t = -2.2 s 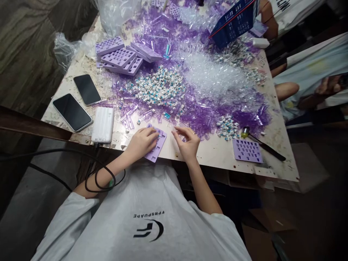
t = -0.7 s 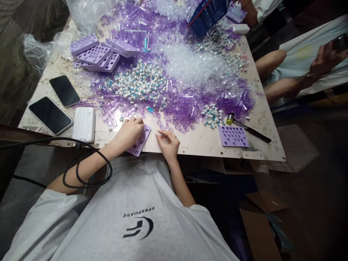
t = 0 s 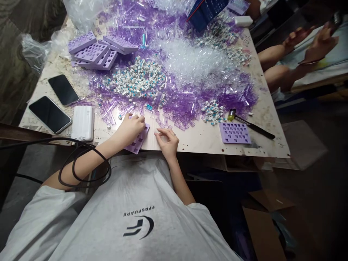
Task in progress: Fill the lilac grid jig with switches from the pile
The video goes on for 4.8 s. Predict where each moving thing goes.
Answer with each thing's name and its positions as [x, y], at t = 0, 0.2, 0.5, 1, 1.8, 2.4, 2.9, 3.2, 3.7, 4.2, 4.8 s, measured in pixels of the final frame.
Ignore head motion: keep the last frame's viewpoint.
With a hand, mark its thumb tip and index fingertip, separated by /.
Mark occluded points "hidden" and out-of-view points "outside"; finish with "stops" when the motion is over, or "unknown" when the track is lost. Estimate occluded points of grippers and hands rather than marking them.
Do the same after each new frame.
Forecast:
left hand: [139, 127]/[141, 129] [141, 127]/[140, 128] [142, 126]/[144, 130] [141, 126]/[143, 130] [139, 126]/[140, 126] [134, 127]/[140, 121] [135, 128]/[141, 126] [139, 130]/[141, 128] [140, 126]/[142, 128] [141, 125]/[141, 129] [141, 126]/[144, 123]
right hand: [156, 133]/[156, 130] [156, 133]/[156, 130] [156, 133]/[156, 130] [156, 133]/[156, 131] [154, 135]/[154, 133] [141, 130]/[139, 127] [144, 128]/[143, 125] [149, 125]/[149, 121] [149, 125]/[150, 121] [151, 124]/[153, 120] [147, 127]/[147, 123]

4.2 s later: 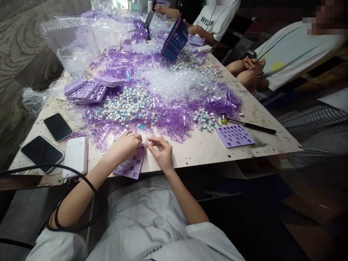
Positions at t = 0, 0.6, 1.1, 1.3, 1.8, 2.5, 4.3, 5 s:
clear plastic tray: [66, 35] [66, 35] [66, 35] [66, 35] [66, 35] [66, 35] [53, 13] [116, 87]
left hand: [138, 147]/[138, 150] [136, 148]/[139, 145] [131, 154]/[136, 150] [134, 156]/[139, 150] [136, 157]/[139, 154] [125, 149]/[129, 139] [113, 161]/[113, 147] [104, 160]/[107, 152]
right hand: [147, 144]/[148, 140] [143, 148]/[143, 144] [138, 151]/[136, 149] [138, 152]/[135, 149] [138, 152]/[135, 152] [153, 147]/[150, 138] [73, 13]/[73, 14] [143, 97]/[139, 93]

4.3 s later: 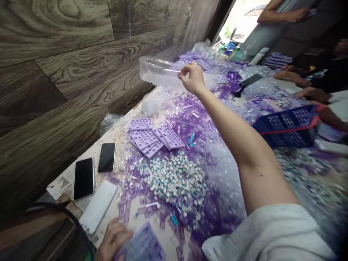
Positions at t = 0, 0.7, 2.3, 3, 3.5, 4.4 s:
clear plastic tray: [162, 73] [180, 180] [186, 166] stops
left hand: [122, 250]/[132, 235] [114, 257]/[123, 241] outside outside outside outside
right hand: [179, 75]/[178, 75] [206, 250]/[203, 229] outside unknown

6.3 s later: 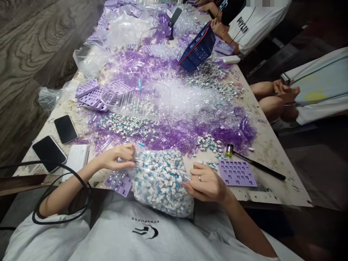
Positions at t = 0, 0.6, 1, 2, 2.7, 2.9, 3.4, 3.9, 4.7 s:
clear plastic tray: [136, 99] [131, 100] [163, 91] [181, 104] stops
clear bag of switches: [162, 181] [155, 177] [153, 183] [157, 169] [163, 112] [162, 108] [164, 106] [165, 102] [172, 99]
left hand: [134, 164]/[120, 165] [136, 166]/[128, 166] [130, 166]/[132, 156] [132, 140]/[139, 143] [132, 125]/[143, 124] [136, 121]/[147, 123] [140, 121]/[147, 121] [141, 119]/[149, 119] [146, 115]/[153, 115]
right hand: [184, 179]/[201, 192] [153, 119]/[152, 113] [177, 110]/[185, 102] [182, 170]/[180, 165] [176, 97]/[184, 96] [170, 94]/[182, 90] [165, 94]/[177, 91] [162, 90]/[179, 87] [168, 94]/[185, 89]

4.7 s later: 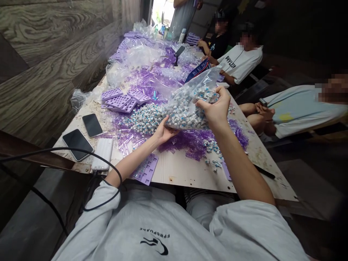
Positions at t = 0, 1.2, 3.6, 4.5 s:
clear plastic tray: [196, 110] [196, 110] [181, 191] [217, 119]
clear bag of switches: [194, 104] [192, 131] [191, 130] [188, 134]
left hand: [169, 116]/[173, 117] [181, 124]/[171, 117] [182, 122]/[173, 116] [179, 128]/[169, 117]
right hand: [194, 99]/[207, 97] [210, 111]/[210, 111] [223, 205]/[218, 204] [232, 142]/[232, 138]

